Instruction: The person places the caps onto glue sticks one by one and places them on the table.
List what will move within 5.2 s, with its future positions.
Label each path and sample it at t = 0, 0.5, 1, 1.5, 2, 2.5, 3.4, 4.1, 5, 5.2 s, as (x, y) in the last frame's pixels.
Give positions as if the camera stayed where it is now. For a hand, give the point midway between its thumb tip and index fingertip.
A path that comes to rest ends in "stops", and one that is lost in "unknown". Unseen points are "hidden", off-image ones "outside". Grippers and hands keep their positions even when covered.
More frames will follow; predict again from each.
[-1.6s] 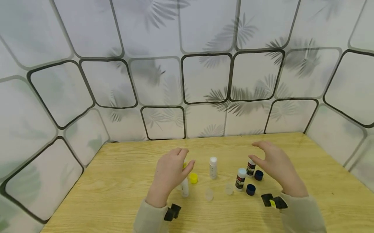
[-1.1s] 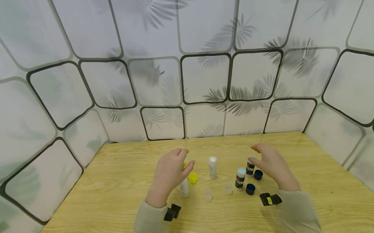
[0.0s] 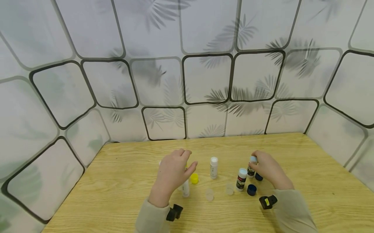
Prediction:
navy-labelled glue stick: (251, 167) (252, 166) (251, 157) (242, 155) (227, 157) (218, 158) (212, 163) (212, 164) (207, 162) (206, 161)
left hand: (194, 158) (194, 158) (194, 158) (193, 157) (199, 160) (210, 163) (212, 164) (211, 165) (207, 163) (206, 162)
right hand: (249, 161) (251, 159) (252, 151) (246, 150) (234, 151) (226, 153) (221, 156) (221, 157) (235, 153) (239, 153)

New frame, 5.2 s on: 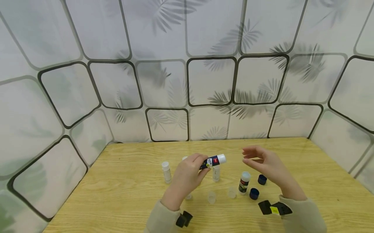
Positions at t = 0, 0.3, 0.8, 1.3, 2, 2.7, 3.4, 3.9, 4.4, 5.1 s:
navy glue stick cap: (262, 180) (262, 180) (262, 180) (262, 180) (261, 177) (260, 178) (261, 176) (263, 167) (259, 160) (242, 156)
right hand: (242, 155) (244, 155) (249, 156) (253, 164) (256, 175) (256, 181) (259, 178) (259, 168) (256, 160) (243, 158)

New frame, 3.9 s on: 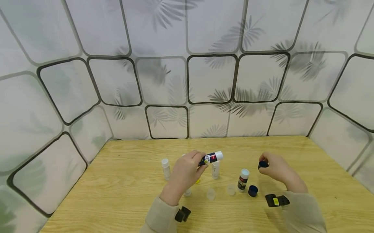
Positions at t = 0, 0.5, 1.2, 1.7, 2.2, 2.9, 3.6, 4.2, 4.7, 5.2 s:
navy glue stick cap: (264, 164) (260, 158) (244, 154) (232, 159) (230, 160) (230, 161) (228, 160) stops
right hand: (259, 166) (257, 158) (243, 156) (231, 161) (228, 162) (228, 162) (230, 160) stops

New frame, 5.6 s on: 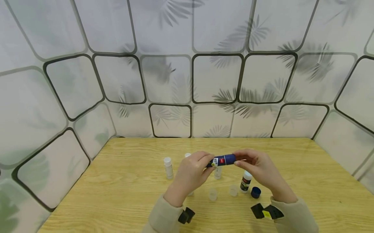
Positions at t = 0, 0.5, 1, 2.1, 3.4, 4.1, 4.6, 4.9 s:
navy-labelled glue stick: (216, 162) (216, 161) (217, 161) (221, 162) (243, 151) (266, 149) (268, 155) (267, 157)
navy glue stick cap: (230, 159) (230, 157) (227, 153) (227, 149) (253, 138) (275, 139) (273, 146) (271, 148)
left hand: (215, 162) (214, 162) (217, 163) (223, 164) (223, 166) stops
right hand: (234, 158) (233, 156) (229, 150) (228, 144) (250, 140) (272, 140) (272, 145) (271, 147)

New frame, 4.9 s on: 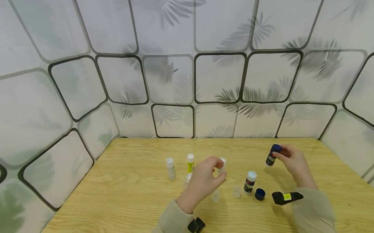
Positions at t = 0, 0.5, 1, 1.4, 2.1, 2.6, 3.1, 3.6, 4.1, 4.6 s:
navy-labelled glue stick: (272, 158) (271, 163) (267, 163) (263, 165) stops
navy glue stick cap: (276, 149) (274, 153) (270, 153) (266, 155) (268, 154) stops
right hand: (276, 147) (273, 151) (272, 152) (271, 152) (265, 151) stops

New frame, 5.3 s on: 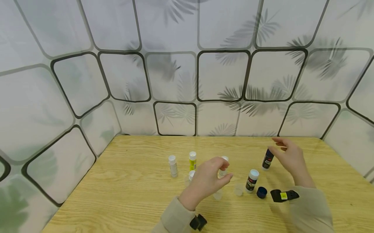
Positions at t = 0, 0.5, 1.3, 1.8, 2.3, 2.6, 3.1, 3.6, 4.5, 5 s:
navy-labelled glue stick: (252, 181) (252, 181) (252, 181) (251, 183) (252, 183) (251, 183) (242, 168) (232, 165) (220, 173) (219, 171)
left hand: (230, 170) (230, 171) (229, 172) (228, 172) (219, 177) (215, 178) (215, 176) (214, 169) (219, 174) (217, 172)
right hand: (270, 141) (255, 155) (247, 175) (248, 176) (248, 176) (248, 177) (245, 166) (239, 162) (228, 168) (232, 166)

